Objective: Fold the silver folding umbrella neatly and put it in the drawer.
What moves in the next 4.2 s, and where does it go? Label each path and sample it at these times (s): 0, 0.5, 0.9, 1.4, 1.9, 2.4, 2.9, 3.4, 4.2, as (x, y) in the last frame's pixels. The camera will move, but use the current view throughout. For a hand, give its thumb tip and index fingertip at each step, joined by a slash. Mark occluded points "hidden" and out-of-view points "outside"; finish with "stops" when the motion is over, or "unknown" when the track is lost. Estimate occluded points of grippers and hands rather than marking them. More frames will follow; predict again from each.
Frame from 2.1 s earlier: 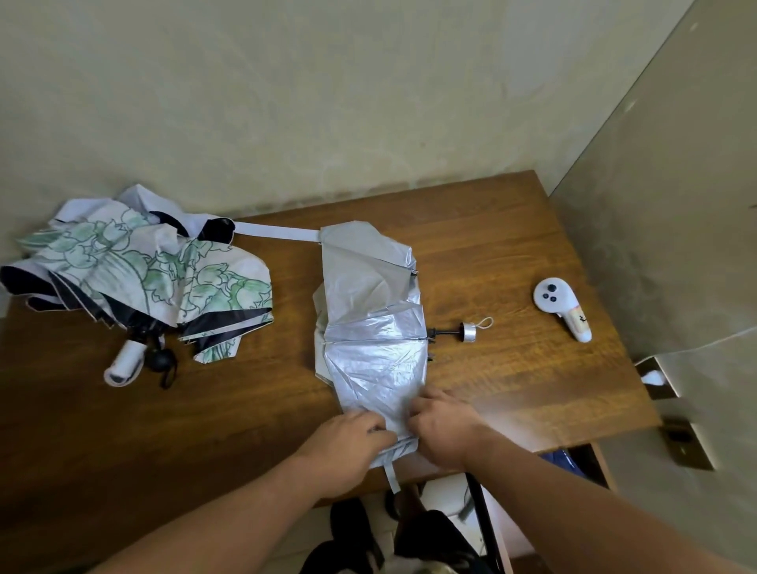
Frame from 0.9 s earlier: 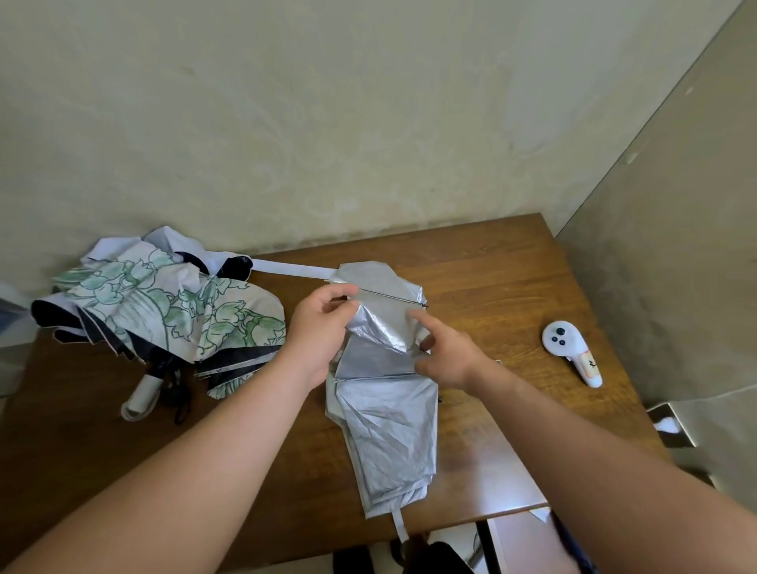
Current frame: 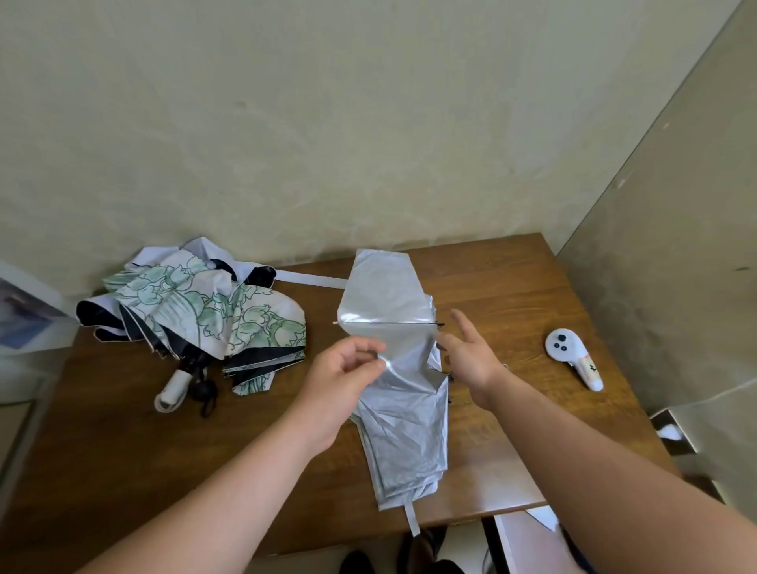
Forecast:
silver folding umbrella: (399, 376) (399, 383) (400, 379) (402, 376) (402, 369) (399, 377) (400, 384) (400, 387) (400, 395)
left hand: (382, 364)/(387, 348) (373, 325)/(377, 309) (375, 308)/(378, 291) (389, 344)/(396, 335) (387, 404)/(398, 358) (369, 480)/(384, 474) (380, 485)/(400, 473) (374, 488)/(405, 464) (393, 477)/(392, 424)
right hand: (435, 335)/(449, 311) (422, 313)/(428, 307) (415, 336)/(425, 312) (434, 347)/(426, 338) (447, 393)/(440, 387) (445, 476)/(445, 467) (449, 507)/(435, 485) (457, 528)/(435, 492) (451, 467)/(429, 432)

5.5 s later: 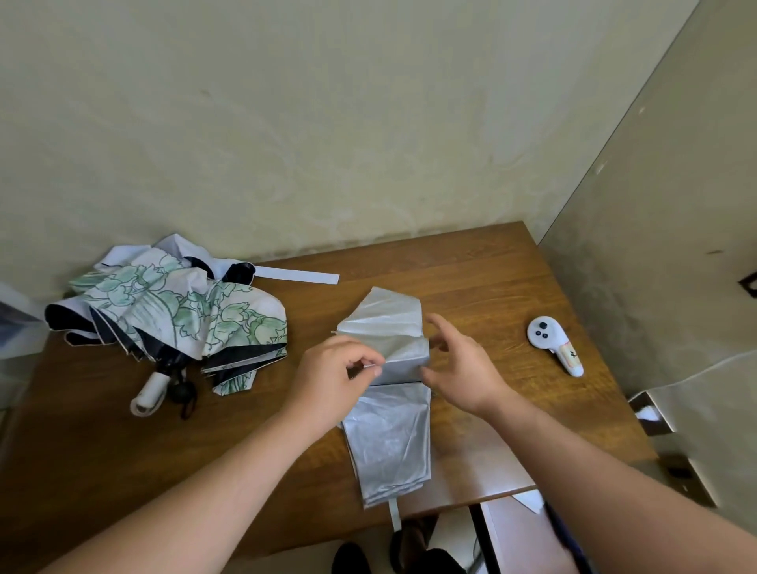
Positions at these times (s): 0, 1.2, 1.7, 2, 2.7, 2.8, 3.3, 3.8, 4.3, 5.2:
silver folding umbrella: (386, 385) (385, 383) (383, 389) (384, 393) (384, 397) (384, 396) (386, 389) (388, 385) (389, 389) (389, 402)
left hand: (376, 371)/(384, 364) (371, 452)/(385, 443) (357, 485)/(375, 484) (348, 519)/(372, 504) (359, 448)/(385, 420) (361, 455)/(386, 419) (374, 438)/(384, 420) (385, 345)/(365, 294) (389, 357)/(389, 349) (366, 379)/(373, 372)
right hand: (418, 371)/(423, 316) (431, 450)/(420, 426) (433, 494)/(431, 484) (442, 506)/(438, 492) (408, 466)/(397, 457) (407, 437)/(397, 430) (409, 329)/(415, 316) (427, 343)/(427, 338) (426, 370)/(419, 347) (425, 402)/(415, 341)

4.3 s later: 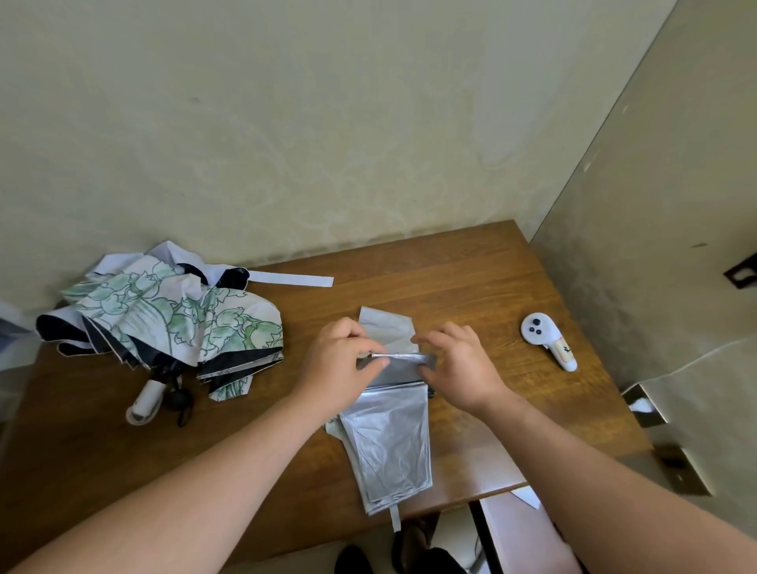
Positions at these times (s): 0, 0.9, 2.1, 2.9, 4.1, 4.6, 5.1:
silver folding umbrella: (386, 389) (386, 402) (384, 389) (382, 393) (385, 391) (387, 399) (389, 406)
left hand: (385, 357)/(385, 350) (362, 379)/(369, 372) (345, 438)/(364, 434) (380, 468)/(376, 464) (373, 345)/(354, 312) (391, 365)/(380, 321) (383, 366)/(386, 340)
right hand: (422, 369)/(414, 346) (422, 401)/(410, 341) (429, 444)/(425, 439) (416, 484)/(403, 466) (425, 346)/(431, 324) (432, 360)/(423, 326) (438, 367)/(433, 333)

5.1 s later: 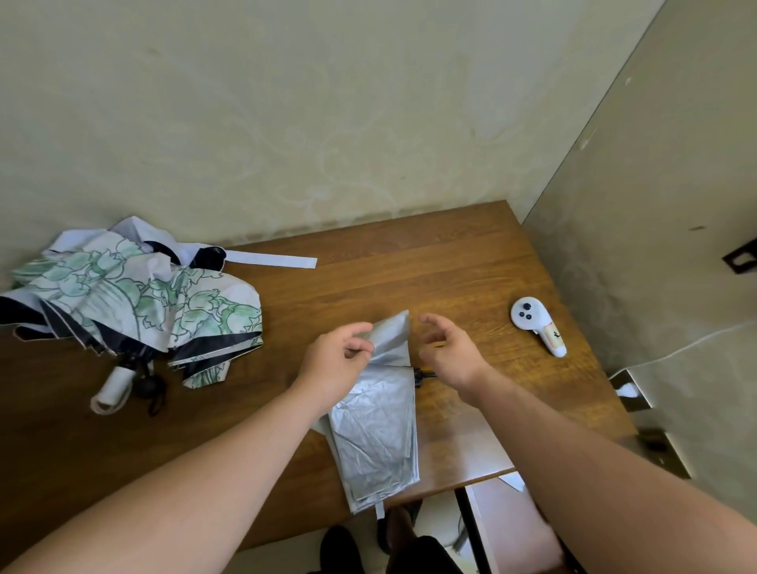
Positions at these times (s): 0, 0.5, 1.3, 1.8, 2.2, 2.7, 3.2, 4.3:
silver folding umbrella: (373, 394) (371, 393) (369, 407) (368, 421) (368, 423) (364, 420) (368, 422) (364, 434)
left hand: (366, 352)/(371, 326) (377, 358)/(370, 344) (348, 363)/(349, 340) (338, 390)/(350, 365) (346, 422)/(349, 416) (350, 465)/(360, 463) (313, 427)/(330, 414) (361, 522)/(379, 479)
right hand: (424, 353)/(420, 317) (406, 345)/(403, 305) (400, 360)/(401, 351) (402, 387)/(392, 349) (408, 412)/(404, 405) (412, 471)/(409, 461) (408, 461)/(405, 455) (381, 423)/(376, 385)

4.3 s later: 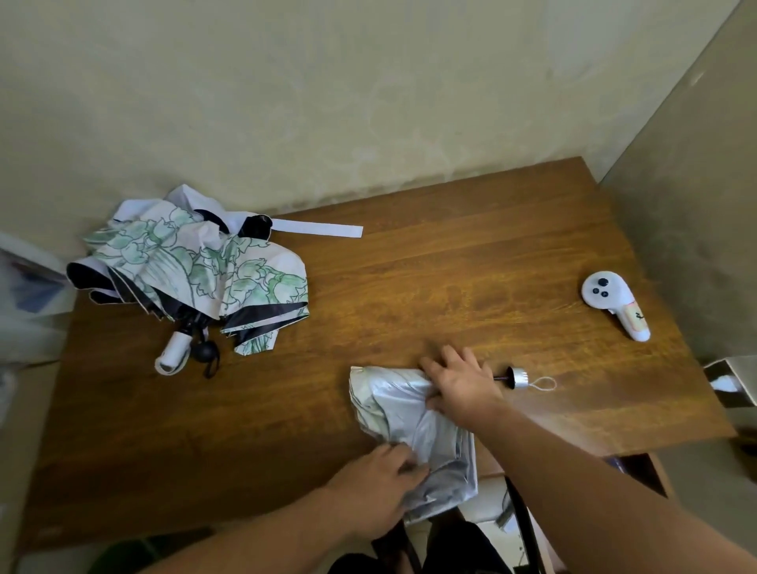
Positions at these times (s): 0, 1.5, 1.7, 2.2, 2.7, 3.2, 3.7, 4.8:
silver folding umbrella: (410, 412) (299, 335) (261, 352) (228, 351) (229, 335) (234, 345) (228, 356) (222, 337)
left hand: (407, 500)/(426, 459) (237, 362)/(256, 337) (182, 409)/(195, 385) (159, 373)/(132, 365) (137, 390)/(108, 368) (146, 414)/(192, 352) (168, 414)/(170, 353) (165, 388)/(111, 371)
right hand: (429, 401)/(424, 362) (343, 347)/(343, 317) (315, 354)/(321, 327) (311, 366)/(313, 338) (289, 338)/(286, 280) (265, 364)/(292, 311) (274, 364)/(306, 339) (311, 339)/(313, 307)

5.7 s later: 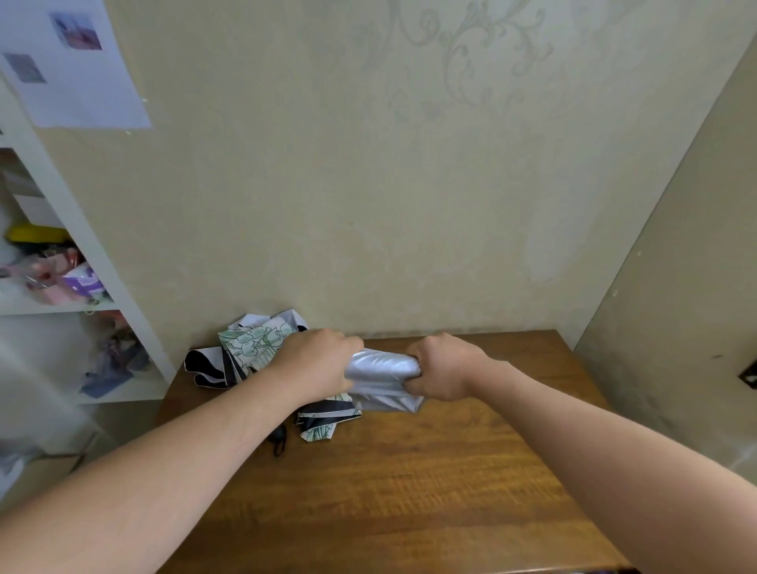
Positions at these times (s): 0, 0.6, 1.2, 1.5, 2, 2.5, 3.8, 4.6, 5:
silver folding umbrella: (383, 369) (379, 374) (381, 379) (385, 373) (381, 378) (377, 370) (383, 393) (378, 388) (385, 393)
left hand: (351, 368)/(349, 358) (342, 386)/(344, 376) (350, 401)/(364, 381) (372, 389)/(368, 368) (354, 394)/(348, 381) (381, 398)/(376, 391) (356, 431)/(361, 414) (360, 424)/(352, 413) (381, 390)/(387, 367)
right hand: (414, 383)/(425, 378) (379, 380)/(376, 347) (406, 386)/(416, 377) (409, 394)/(417, 390) (402, 395)/(414, 378) (404, 375)/(409, 358) (403, 391)/(404, 371) (411, 402)/(400, 378) (415, 414)/(411, 396)

